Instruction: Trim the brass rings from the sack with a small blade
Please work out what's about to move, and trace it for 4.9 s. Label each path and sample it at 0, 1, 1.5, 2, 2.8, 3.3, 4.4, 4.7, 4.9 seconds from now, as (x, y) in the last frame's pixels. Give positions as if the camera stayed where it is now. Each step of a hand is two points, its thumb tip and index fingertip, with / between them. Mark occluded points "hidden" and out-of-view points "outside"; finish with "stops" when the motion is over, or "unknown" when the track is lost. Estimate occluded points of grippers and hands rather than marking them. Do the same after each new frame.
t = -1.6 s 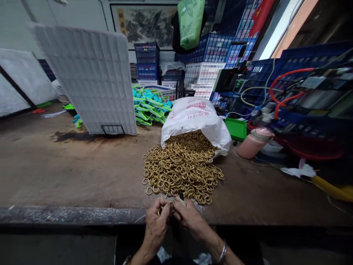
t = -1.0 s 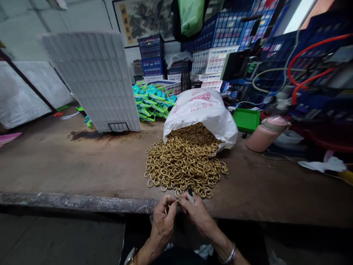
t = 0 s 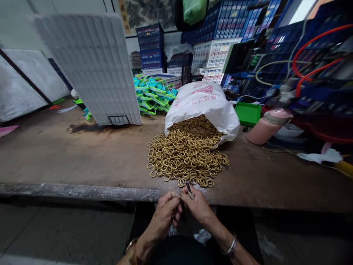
small blade with white-wrapped handle: (190, 191) (186, 196) (179, 186) (189, 186) (196, 195) (196, 200) (179, 188) (194, 180) (199, 179)
brass ring: (179, 197) (181, 204) hidden hidden hidden hidden hidden hidden hidden
brass ring: hidden hidden hidden (184, 188) (185, 198) (186, 196) hidden hidden hidden
left hand: (179, 196)/(179, 203) (182, 204)/(180, 213) unknown
right hand: (180, 192)/(182, 198) (197, 204)/(189, 197) (185, 189)/(180, 178) (188, 189)/(186, 185) (187, 193)/(189, 201) (191, 198)/(189, 202) (190, 189)/(184, 185) (187, 180)/(188, 185) (188, 180)/(190, 186)

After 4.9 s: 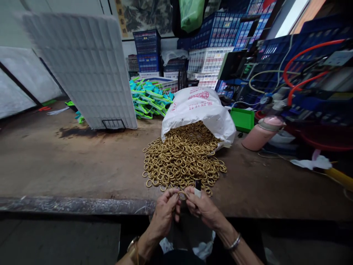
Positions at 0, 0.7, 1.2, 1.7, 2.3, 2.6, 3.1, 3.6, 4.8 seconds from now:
small blade with white-wrapped handle: (198, 189) (191, 196) (183, 205) (182, 206) (190, 193) (192, 193) (187, 195) (189, 197) (179, 207)
brass ring: (182, 196) (181, 200) (179, 199) (176, 202) hidden hidden hidden hidden hidden
left hand: (178, 194)/(178, 193) (180, 200)/(180, 210) (180, 200)/(177, 206) (180, 203)/(177, 211) (173, 201)/(177, 210) (173, 201)/(176, 203) (178, 200)/(179, 197) (176, 203)/(178, 207) (176, 204)/(174, 213)
right hand: (186, 191)/(188, 197) (180, 195)/(183, 202) (190, 212)/(181, 207) (190, 214)/(182, 207) (197, 198)/(191, 187) (197, 197)/(191, 193) (178, 206)/(181, 211) (178, 198)/(180, 208) (186, 213)/(178, 208)

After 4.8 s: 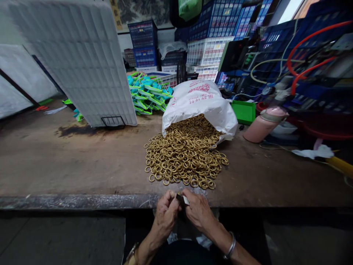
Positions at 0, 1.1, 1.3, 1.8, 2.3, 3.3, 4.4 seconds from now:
small blade with white-wrapped handle: (183, 199) (192, 185) (194, 186) (189, 192) (191, 189) (181, 200) (193, 185)
brass ring: hidden hidden (190, 183) (179, 195) (179, 195) (174, 197) hidden
left hand: (179, 196)/(178, 205) (170, 196)/(173, 200) (171, 195)/(172, 202) (180, 196)/(177, 202) (180, 194)/(179, 200) (178, 197)/(175, 204) (171, 193)/(173, 202)
right hand: (190, 206)/(182, 201) (199, 189)/(193, 183) (196, 188)/(190, 185) (181, 190)/(183, 199) (181, 190)/(184, 200) (188, 206)/(179, 203) (196, 187)/(196, 181)

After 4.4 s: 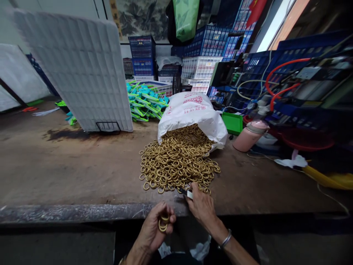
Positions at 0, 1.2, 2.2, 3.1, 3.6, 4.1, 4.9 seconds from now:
small blade with white-wrapped handle: (187, 193) (188, 196) (178, 209) (188, 195) (188, 198) stops
brass ring: (189, 186) (176, 205) (172, 206) hidden hidden hidden hidden
brass ring: hidden (190, 189) (190, 189) (190, 189) (185, 193) (172, 204) (175, 201)
left hand: (166, 202)/(168, 211) (178, 206)/(178, 213) (177, 205)/(173, 212) (168, 203)/(170, 211) (168, 201)/(167, 207) (171, 201)/(171, 204) (172, 202)/(174, 212)
right hand: (190, 195)/(191, 189) (176, 199)/(180, 206) (186, 216)/(178, 211) (197, 199)/(191, 192) (187, 199)/(185, 201) (175, 201)/(177, 208) (179, 196)/(179, 203)

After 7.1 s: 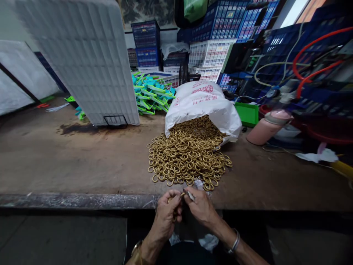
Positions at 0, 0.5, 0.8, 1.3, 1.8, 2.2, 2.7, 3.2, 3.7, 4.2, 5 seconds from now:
small blade with white-wrapped handle: (190, 194) (192, 195) (195, 191) (187, 201) (186, 201) (189, 201) (185, 203) (185, 204) (204, 193) (196, 191) (194, 187)
bunch of brass rings: (175, 216) hidden hidden hidden hidden hidden hidden hidden (172, 230) (169, 216) hidden
brass ring: (182, 194) (182, 195) (184, 196) (181, 197) (179, 198) (181, 198) (177, 200) (177, 203) (180, 209) hidden hidden
brass ring: hidden hidden hidden hidden hidden (196, 190) (196, 190) (196, 190) (196, 190) (196, 185) (185, 191)
left hand: (180, 194)/(179, 195) (183, 195)/(183, 206) (182, 195)/(184, 205) (185, 196)/(181, 204) (183, 196)/(181, 207) (181, 197)/(180, 206) (181, 200)/(179, 208) (182, 203)/(180, 212) (177, 204)/(180, 215) (173, 197)/(175, 202) (185, 192)/(187, 201)
right hand: (185, 195)/(182, 199) (182, 192)/(185, 204) (185, 190)/(184, 201) (194, 206)/(184, 201) (194, 206)/(186, 200) (199, 208)/(188, 201) (195, 209)/(185, 203) (194, 211)/(186, 206) (209, 198)/(202, 192) (202, 193)/(199, 188) (186, 187)/(187, 198)

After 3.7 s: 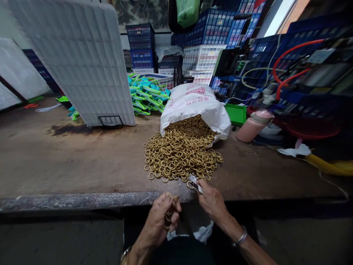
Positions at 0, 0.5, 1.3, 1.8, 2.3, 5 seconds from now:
small blade with white-wrapped handle: (197, 187) (190, 186) (188, 181) (187, 181) (189, 188) (201, 185)
bunch of brass rings: (168, 220) (165, 209) hidden hidden hidden hidden
brass ring: (190, 185) (190, 180) (179, 185) (179, 183) (180, 184) hidden
left hand: (172, 197)/(176, 206) (169, 191)/(171, 196) (180, 186)/(181, 195) (178, 184)/(181, 191) (177, 183)/(177, 191) (194, 200)/(201, 194)
right hand: (202, 191)/(196, 187) (196, 187)/(193, 183) (181, 182)/(182, 192) (179, 180)/(181, 188) (181, 186)/(182, 194) (194, 190)/(197, 195)

